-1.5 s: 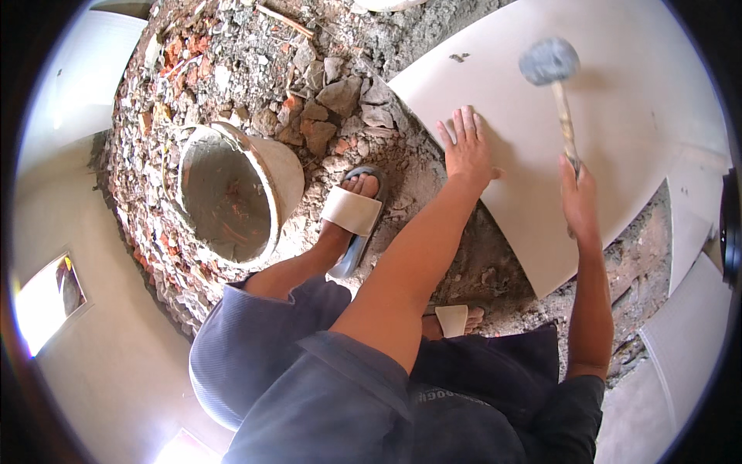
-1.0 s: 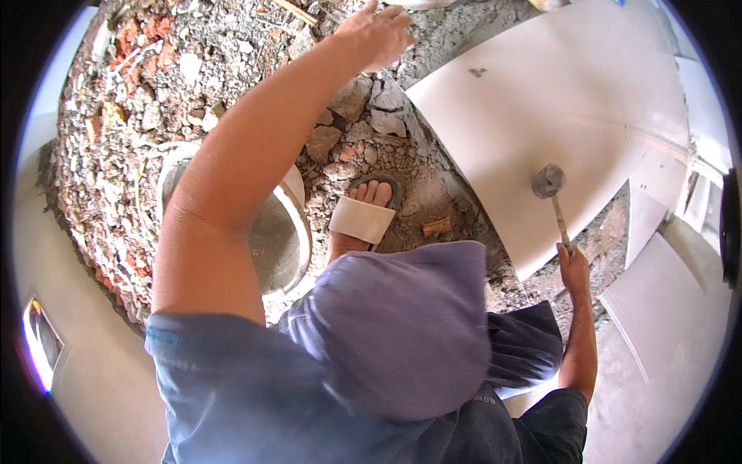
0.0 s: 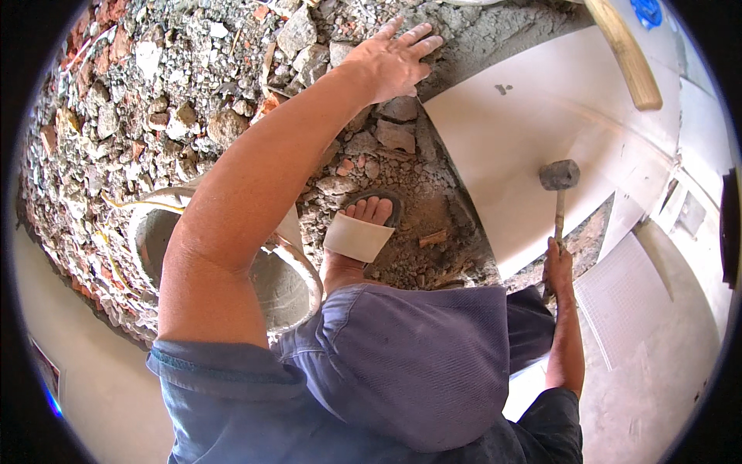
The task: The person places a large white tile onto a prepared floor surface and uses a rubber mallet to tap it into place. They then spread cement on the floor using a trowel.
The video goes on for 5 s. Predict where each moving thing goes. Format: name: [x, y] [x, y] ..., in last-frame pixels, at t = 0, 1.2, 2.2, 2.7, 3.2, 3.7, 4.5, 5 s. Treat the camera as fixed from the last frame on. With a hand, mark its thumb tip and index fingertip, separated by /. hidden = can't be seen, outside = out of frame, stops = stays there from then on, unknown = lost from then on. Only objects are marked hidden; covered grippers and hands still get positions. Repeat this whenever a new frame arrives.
rubber mallet with wooden handle: [560, 193] [549, 200] [544, 201] [543, 201] [543, 201] [543, 201] [535, 196] [633, 241]
left hand: [412, 90]/[419, 69] [427, 139]/[467, 114] [457, 145]/[463, 101] [431, 112]/[429, 73] [419, 120]/[422, 77] [460, 110]/[451, 62] [397, 88]/[392, 71] [467, 177]/[473, 117]
right hand: [551, 238]/[547, 256] [543, 249]/[546, 248] [534, 245]/[532, 244] [536, 244]/[533, 243] [533, 244]/[530, 244] [531, 244]/[528, 245] [519, 240]/[521, 239] [552, 227]/[548, 225]

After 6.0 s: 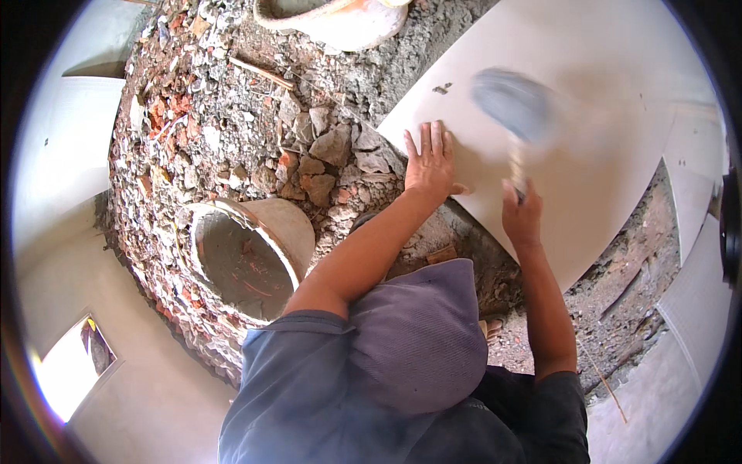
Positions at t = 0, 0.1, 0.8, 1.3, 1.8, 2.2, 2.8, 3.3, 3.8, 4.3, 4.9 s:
rubber mallet with wooden handle: [516, 133] [513, 94] [546, 158] [685, 252] [549, 227] [589, 247] [595, 284] [563, 271] [596, 313] [635, 284] [620, 257]
right hand: [505, 181]/[514, 186] [506, 174]/[515, 180] [509, 185]/[519, 193] [598, 253]/[595, 246] [538, 269]/[542, 272] [545, 285]/[549, 287] [549, 309]/[548, 309] [545, 311]/[541, 311] [560, 311]/[561, 303] [582, 301]/[573, 303] [574, 261]/[571, 263]

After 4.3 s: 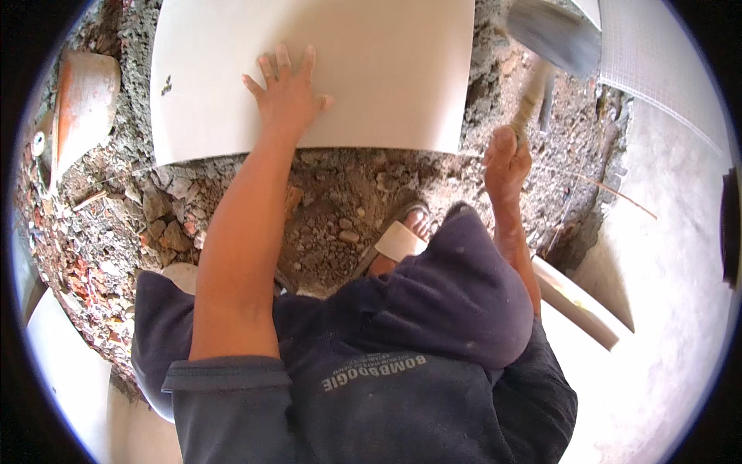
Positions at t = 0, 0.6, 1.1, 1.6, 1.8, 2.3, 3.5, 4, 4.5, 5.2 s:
rubber mallet with wooden handle: [543, 67] [489, 49] [331, 51] [334, 30] [244, 3] [188, 64] [221, 58] [212, 10] [318, 64] [414, 99]
right hand: [490, 129]/[484, 138] [427, 97]/[434, 100] [384, 94]/[397, 91] [324, 76]/[343, 73] [302, 72]/[328, 70] [255, 86]/[282, 75] [253, 88]/[285, 78] [298, 70]/[325, 64] [374, 101]/[390, 98] [418, 163]/[428, 160]

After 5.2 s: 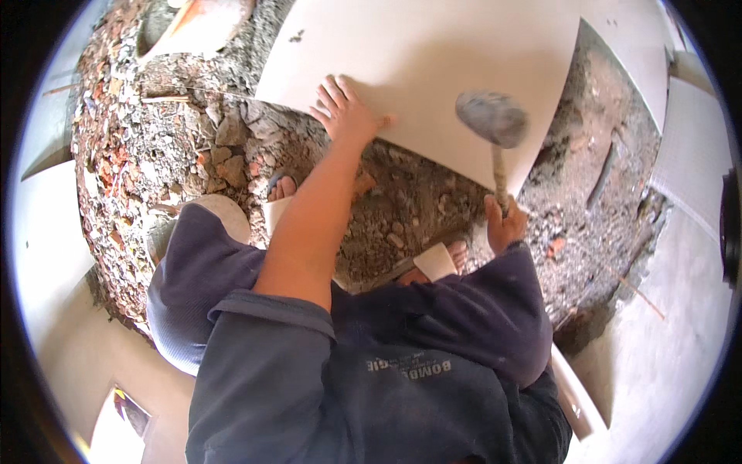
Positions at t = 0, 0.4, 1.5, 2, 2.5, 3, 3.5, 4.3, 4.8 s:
rubber mallet with wooden handle: [495, 144] [529, 205] [503, 134] [396, 21] [292, 37] [307, 55] [514, 151] [533, 199] [528, 222]
left hand: [393, 118]/[337, 78] [392, 119]/[337, 78] [387, 122]/[333, 80] [387, 127]/[326, 96] [390, 128]/[327, 98] [390, 127]/[328, 98] [436, 134]/[433, 76] unknown
right hand: [480, 199]/[488, 200] [494, 217]/[500, 218] [501, 198]/[509, 205] [429, 91]/[445, 94] [358, 78]/[380, 72] [367, 87]/[390, 83] [494, 204]/[493, 209] [497, 236]/[494, 243] [504, 228]/[497, 235]

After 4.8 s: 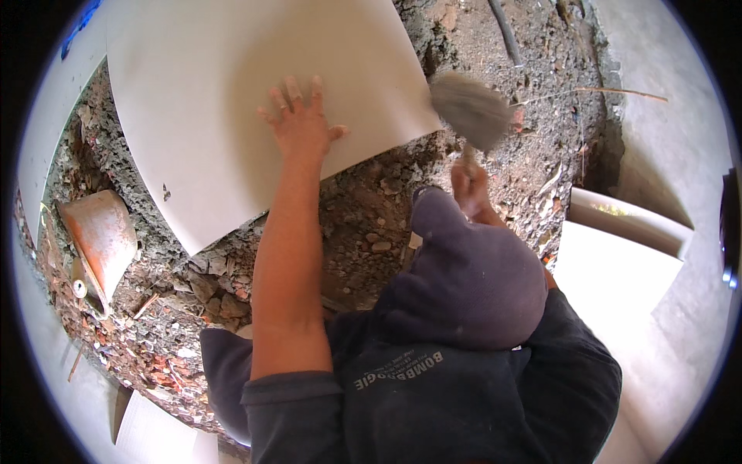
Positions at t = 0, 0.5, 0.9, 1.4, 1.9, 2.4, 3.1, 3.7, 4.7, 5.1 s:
rubber mallet with wooden handle: [470, 133] [451, 79] [433, 58] outside outside outside outside outside outside outside
right hand: [452, 161]/[454, 168] [462, 145]/[463, 152] [443, 126]/[450, 123] [425, 49]/[430, 57] [410, 20]/[417, 26] outside outside outside outside/[417, 6] outside

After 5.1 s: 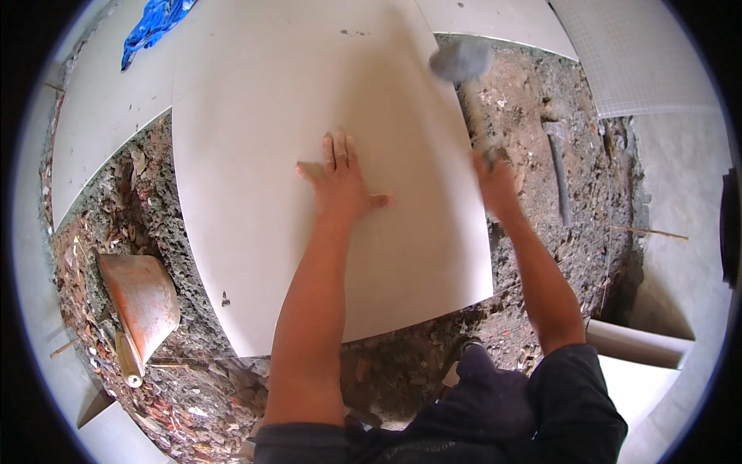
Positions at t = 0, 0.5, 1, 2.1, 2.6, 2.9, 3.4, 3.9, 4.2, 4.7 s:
rubber mallet with wooden handle: [466, 84] [571, 25] [542, 59] [500, 109] [429, 102] [410, 169] [424, 361] [425, 370] stops
right hand: [469, 149]/[482, 159] [507, 140]/[502, 145] [474, 143]/[472, 146] [462, 179]/[466, 183] [449, 203]/[456, 202] [448, 247]/[464, 245] [461, 381]/[472, 372] [494, 267]/[502, 258] [489, 267]/[496, 263] [491, 260]/[492, 272]

